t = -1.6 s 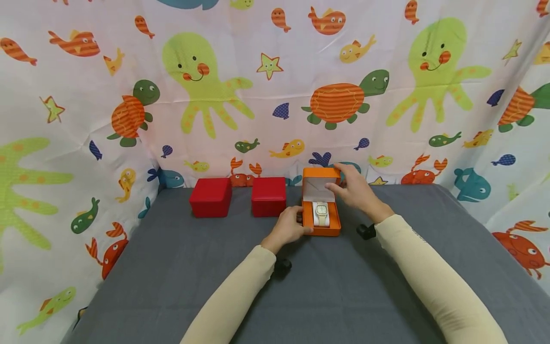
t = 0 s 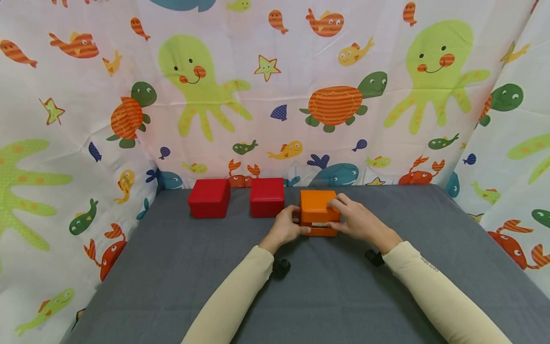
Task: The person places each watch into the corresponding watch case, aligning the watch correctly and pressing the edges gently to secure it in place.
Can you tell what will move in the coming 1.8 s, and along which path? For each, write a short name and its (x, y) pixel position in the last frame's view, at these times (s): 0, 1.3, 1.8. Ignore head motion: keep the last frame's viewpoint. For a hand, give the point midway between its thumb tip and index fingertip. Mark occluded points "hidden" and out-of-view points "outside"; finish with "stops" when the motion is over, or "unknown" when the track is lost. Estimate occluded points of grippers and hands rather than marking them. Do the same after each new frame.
orange watch case: (319, 214) (320, 213) (324, 203)
left hand: (308, 219) (308, 214) (313, 204)
right hand: (328, 218) (335, 213) (339, 202)

